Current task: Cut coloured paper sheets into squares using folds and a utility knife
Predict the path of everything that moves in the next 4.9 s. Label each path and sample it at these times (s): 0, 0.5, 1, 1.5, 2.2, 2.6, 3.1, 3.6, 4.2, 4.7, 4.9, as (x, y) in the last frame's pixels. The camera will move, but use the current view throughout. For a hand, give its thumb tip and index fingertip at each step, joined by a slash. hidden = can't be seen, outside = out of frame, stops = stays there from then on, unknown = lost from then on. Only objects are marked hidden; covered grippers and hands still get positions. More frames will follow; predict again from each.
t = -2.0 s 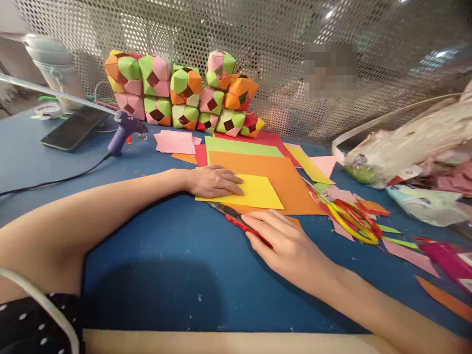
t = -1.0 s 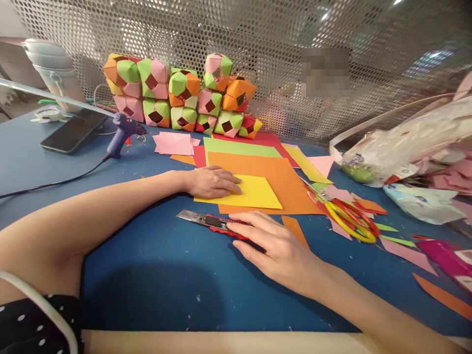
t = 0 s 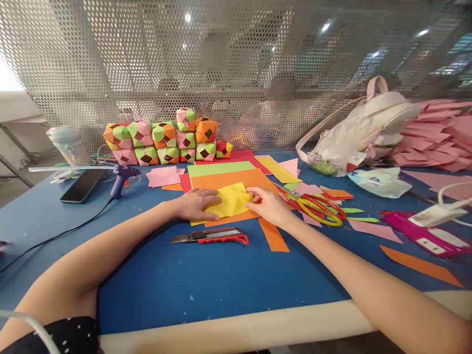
red utility knife: (212, 236) (212, 236) (212, 236) (212, 236) (212, 236) (212, 236) (212, 236) (212, 236) (217, 221) (241, 195) (244, 191)
yellow paper sheet: (228, 202) (228, 195) (227, 191) (224, 190) (225, 194) (223, 195) (211, 187) (213, 189) (208, 180) (190, 178) (196, 183)
yellow paper sheet: hidden hidden hidden hidden hidden (248, 219) (247, 192) stops
left hand: (219, 219)/(222, 202) (218, 216)/(221, 198) (209, 208)/(210, 188) (200, 193)/(200, 184) (202, 193)/(200, 183) (207, 198)/(205, 196) (200, 192)/(199, 188) (190, 199)/(200, 189) (188, 197)/(194, 184) (184, 186)/(181, 179) (190, 183)/(187, 179)
right hand: (247, 203)/(245, 192) (245, 193)/(246, 186) (246, 188)/(245, 187) (249, 186)/(247, 186) (254, 181)/(251, 183) (253, 182)/(251, 183) (262, 176)/(258, 177) (237, 210)/(233, 207) (237, 221)/(227, 217) (249, 201)/(247, 198) (251, 195)/(247, 190)

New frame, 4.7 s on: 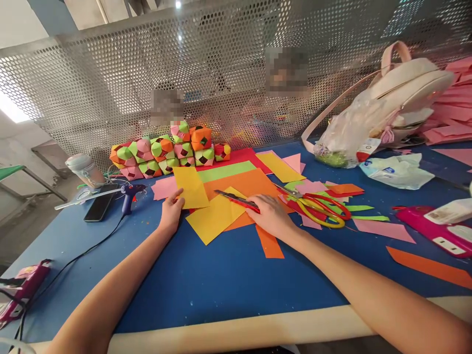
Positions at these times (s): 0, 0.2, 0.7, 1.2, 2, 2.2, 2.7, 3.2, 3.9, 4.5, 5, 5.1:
yellow paper sheet: (190, 188) (196, 193) (244, 219) (226, 219) (222, 230) (221, 227) (220, 221) (223, 215) (220, 215) (206, 207) (217, 218) (218, 221)
left hand: (185, 198)/(183, 189) (189, 196)/(188, 190) (228, 238)/(237, 227) (220, 227)/(223, 216) (212, 235)/(208, 226) (212, 232)/(207, 222) (210, 228)/(201, 214) (203, 222)/(202, 221) (208, 230)/(200, 222) (190, 220)/(185, 210) (202, 234)/(196, 228) (202, 238)/(199, 234)
right hand: (247, 207)/(246, 204) (246, 204)/(244, 198) (258, 185)/(257, 190) (242, 224)/(235, 228) (243, 242)/(232, 246) (235, 246)/(233, 242) (232, 234)/(242, 242) (234, 227)/(244, 235) (234, 227)/(245, 237) (211, 222)/(222, 225) (236, 232)/(243, 240) (239, 236)/(247, 242)

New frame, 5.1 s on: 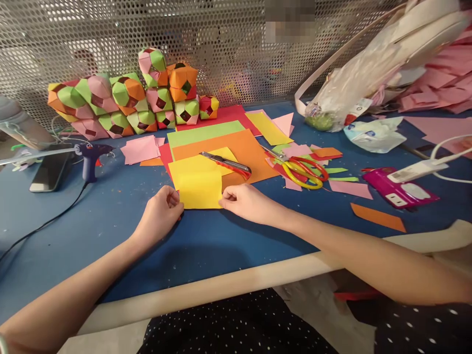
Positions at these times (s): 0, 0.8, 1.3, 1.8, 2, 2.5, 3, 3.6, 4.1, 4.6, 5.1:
yellow paper sheet: (200, 189) (200, 193) (198, 192) (198, 192) (197, 193) (201, 191) (200, 191) (198, 194) (202, 197) stops
left hand: (181, 207)/(178, 204) (181, 208)/(182, 205) (183, 206)/(182, 202) (181, 208)/(182, 202) (181, 208)/(182, 202) (188, 202)/(188, 200) (190, 205)/(189, 210) (190, 209)/(190, 216) (186, 210)/(185, 216) (213, 243)/(208, 233) (220, 251)/(210, 227)
right hand: (221, 202)/(229, 208) (221, 204)/(232, 210) (215, 213)/(217, 209) (219, 205)/(219, 210) (219, 204)/(218, 209) (215, 205)/(215, 209) (217, 204)/(216, 207) (216, 208)/(218, 212) (217, 210)/(219, 217) (218, 212)/(222, 219) (223, 215)/(221, 222)

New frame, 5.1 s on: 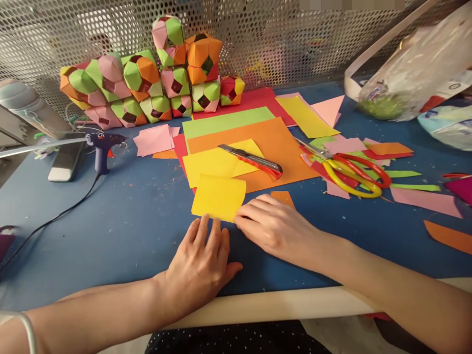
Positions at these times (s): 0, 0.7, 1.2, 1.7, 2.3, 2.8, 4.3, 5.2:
left hand: (238, 260)/(226, 232) (235, 258)/(227, 233) (236, 260)/(228, 233) (235, 258)/(229, 232) (235, 257)/(228, 232) (234, 257)/(228, 232) (252, 268)/(231, 225) (256, 275)/(231, 224)
right hand: (243, 220)/(240, 226) (252, 215)/(241, 225) (250, 216)/(240, 223) (250, 218)/(240, 225) (250, 216)/(241, 224) (250, 216)/(241, 224) (229, 219)/(208, 184) (209, 219)/(192, 186)

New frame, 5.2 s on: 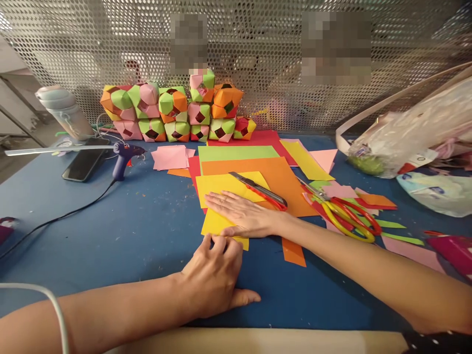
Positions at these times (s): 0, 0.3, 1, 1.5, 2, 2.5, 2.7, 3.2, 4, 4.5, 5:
yellow paper sheet: (223, 224) (226, 225) (226, 222) (222, 222) (225, 218) (225, 220) (226, 217) (246, 218) (217, 202) (217, 204) (219, 207)
left hand: (264, 307)/(239, 248) (263, 304)/(236, 254) (261, 301)/(236, 252) (260, 298)/(237, 249) (256, 292)/(237, 251) (252, 283)/(237, 250) (249, 278)/(236, 252) (235, 245)/(231, 240) (209, 207)/(202, 185) (203, 201)/(206, 184) (212, 205)/(213, 193)
right hand: (221, 239)/(204, 204) (216, 219)/(203, 200) (226, 222)/(217, 188) unknown

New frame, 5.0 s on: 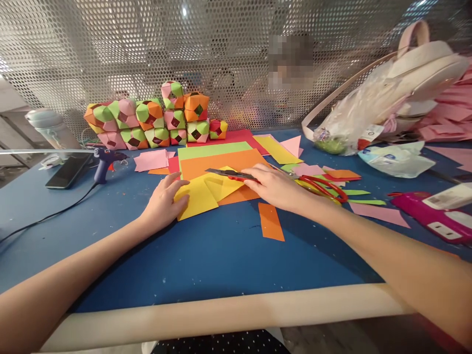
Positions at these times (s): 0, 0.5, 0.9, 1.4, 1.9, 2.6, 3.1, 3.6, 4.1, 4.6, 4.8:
red utility knife: (235, 175) (252, 202) (252, 207) (252, 211) (253, 212) (254, 213) (253, 213) (251, 212) (252, 211) (251, 213) (248, 214)
left hand: (187, 195)/(189, 185) (196, 202)/(197, 194) (196, 204)/(198, 196) (195, 206)/(198, 198) (197, 211)/(210, 203) unknown
right hand: (246, 179)/(238, 175) (268, 206)/(256, 200) (267, 210)/(255, 204) (267, 214)/(254, 209) (268, 216)/(252, 209) (268, 216)/(252, 211) (266, 216)/(251, 210) (266, 217)/(248, 211) (265, 214)/(248, 209) (261, 216)/(246, 211) (260, 217)/(244, 211)

